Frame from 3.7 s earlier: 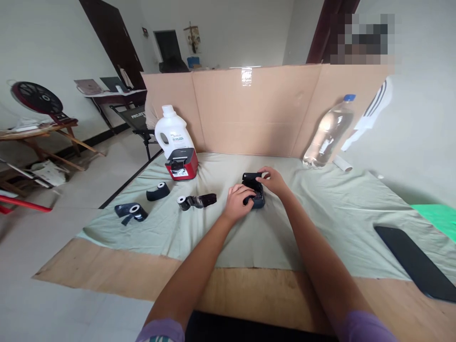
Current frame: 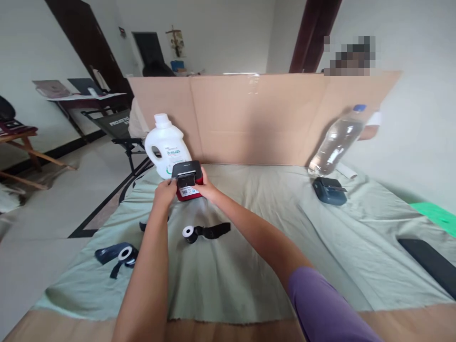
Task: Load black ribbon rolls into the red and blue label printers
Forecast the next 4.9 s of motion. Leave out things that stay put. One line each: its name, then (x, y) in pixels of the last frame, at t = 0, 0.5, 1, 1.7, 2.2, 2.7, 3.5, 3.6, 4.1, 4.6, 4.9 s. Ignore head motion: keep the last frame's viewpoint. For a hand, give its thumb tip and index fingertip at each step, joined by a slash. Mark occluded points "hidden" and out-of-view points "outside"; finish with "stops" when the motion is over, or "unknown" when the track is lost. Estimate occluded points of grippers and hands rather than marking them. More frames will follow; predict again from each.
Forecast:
red and black label printer: (188, 181) (291, 195) (293, 216) (290, 212) (291, 212) (297, 212) (293, 223) (298, 226) (295, 229) (285, 250) (271, 251)
black ribbon roll with white core: hidden hidden hidden hidden hidden hidden hidden hidden hidden (269, 202) (229, 206)
left hand: (173, 180)/(176, 184) (268, 199)/(259, 184) (265, 216)/(258, 201) (261, 217)/(255, 200) (261, 217)/(255, 201) (261, 218)/(254, 201) (258, 204)/(263, 210) (257, 209)/(262, 208) (258, 213)/(262, 205) stops
right hand: (187, 186)/(200, 165) (279, 209)/(295, 180) unknown

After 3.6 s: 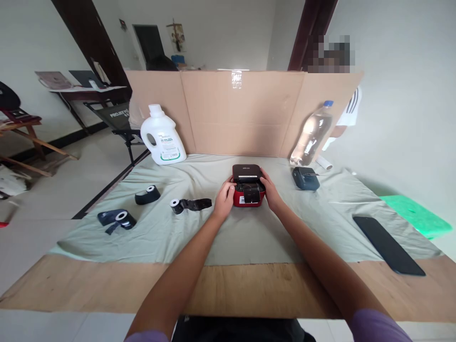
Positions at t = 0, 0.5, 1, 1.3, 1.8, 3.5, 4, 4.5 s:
red and black label printer: (248, 186) (244, 189) (218, 197) (211, 200) (202, 197) (249, 197) (249, 197) (245, 201)
black ribbon roll with white core: (177, 206) (177, 206) (177, 206) (177, 206) (177, 206) (228, 168) (234, 166) (240, 173)
black ribbon roll with white core: hidden hidden (244, 177) (209, 163) (162, 197) stops
left hand: (232, 185)/(238, 186) (233, 188)/(237, 183) (232, 188)/(237, 182) (232, 188)/(237, 182) (230, 189)/(237, 180) (233, 192)/(233, 184) (234, 191)/(234, 183) (243, 199)/(245, 186)
right hand: (260, 177)/(259, 167) (253, 177)/(248, 175) (243, 177)/(246, 174) (210, 171)/(206, 161) (165, 199)/(160, 195) (232, 167)/(225, 168) (241, 163)/(240, 162) unknown

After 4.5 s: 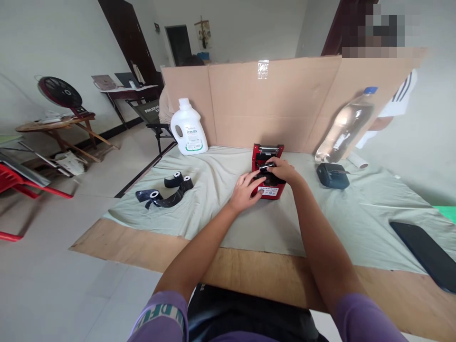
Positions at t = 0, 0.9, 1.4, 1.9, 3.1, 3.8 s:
black ribbon roll with white core: (261, 163) (267, 173) (266, 171) (267, 174) hidden hidden

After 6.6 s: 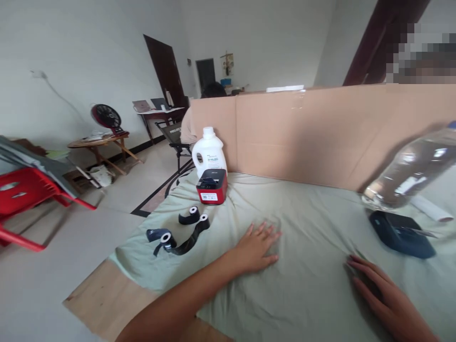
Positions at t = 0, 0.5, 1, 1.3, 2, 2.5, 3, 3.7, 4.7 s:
dark blue label printer: (400, 235) (372, 234) (348, 233) (293, 240) (295, 253) (292, 254) (292, 253) stops
left hand: (277, 257)/(280, 233) (293, 274)/(294, 250) (288, 266)/(284, 239) (275, 245)/(273, 224) (276, 247)/(281, 234) (264, 253)/(278, 238) (263, 254)/(279, 238) (266, 252)/(277, 238) (290, 268)/(280, 236)

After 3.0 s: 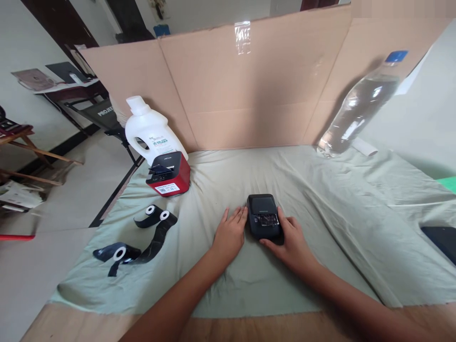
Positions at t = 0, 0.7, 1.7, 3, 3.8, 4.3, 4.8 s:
dark blue label printer: (263, 217) (263, 217) (263, 215) (263, 216) (261, 219) (258, 206) (262, 213)
thin black ribbon roll: hidden hidden (261, 206) (262, 203) (259, 191) (184, 192) (185, 200)
left hand: (236, 228)/(249, 209) (238, 226)/(247, 209) (260, 234)/(249, 207) (261, 235)/(249, 208) (262, 235)/(249, 208) (256, 231)/(252, 215) (251, 228)/(248, 208)
right hand: (263, 238)/(276, 205) (263, 238)/(276, 204) (278, 195)/(270, 183) (268, 207)/(263, 198) (265, 198)/(267, 192) (184, 197)/(181, 195) (172, 212)/(160, 205)

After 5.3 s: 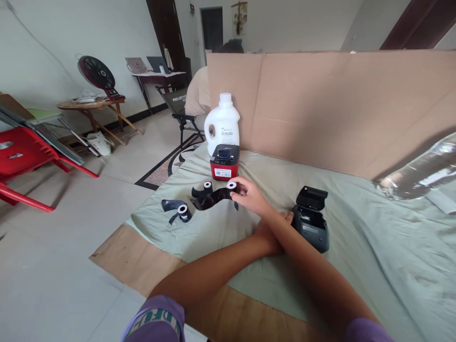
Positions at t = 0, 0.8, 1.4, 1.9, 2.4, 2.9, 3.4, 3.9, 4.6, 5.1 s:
dark blue label printer: (311, 225) (311, 231) (311, 230) (311, 234) (309, 233) (308, 231) (304, 230) (387, 212) (404, 218) (404, 218)
black ribbon roll with white core: (231, 189) (310, 213) (311, 218) hidden hidden hidden hidden hidden hidden hidden
left hand: (296, 240)/(293, 214) (301, 244)/(312, 236) (304, 245)/(313, 239) (301, 242)/(312, 242) (303, 245)/(311, 243) (300, 243)/(305, 225) (293, 246)/(300, 214) (371, 229)/(380, 201) (366, 233)/(370, 209) (242, 174)/(235, 171)
right hand: (231, 194)/(227, 186) (317, 212)/(302, 207) (319, 205)/(314, 200) (323, 221)/(309, 215) (310, 219)/(303, 206) (311, 219)/(305, 207) (306, 211)/(305, 205) (419, 203)/(394, 198) outside/(443, 208) (282, 186)/(277, 184)

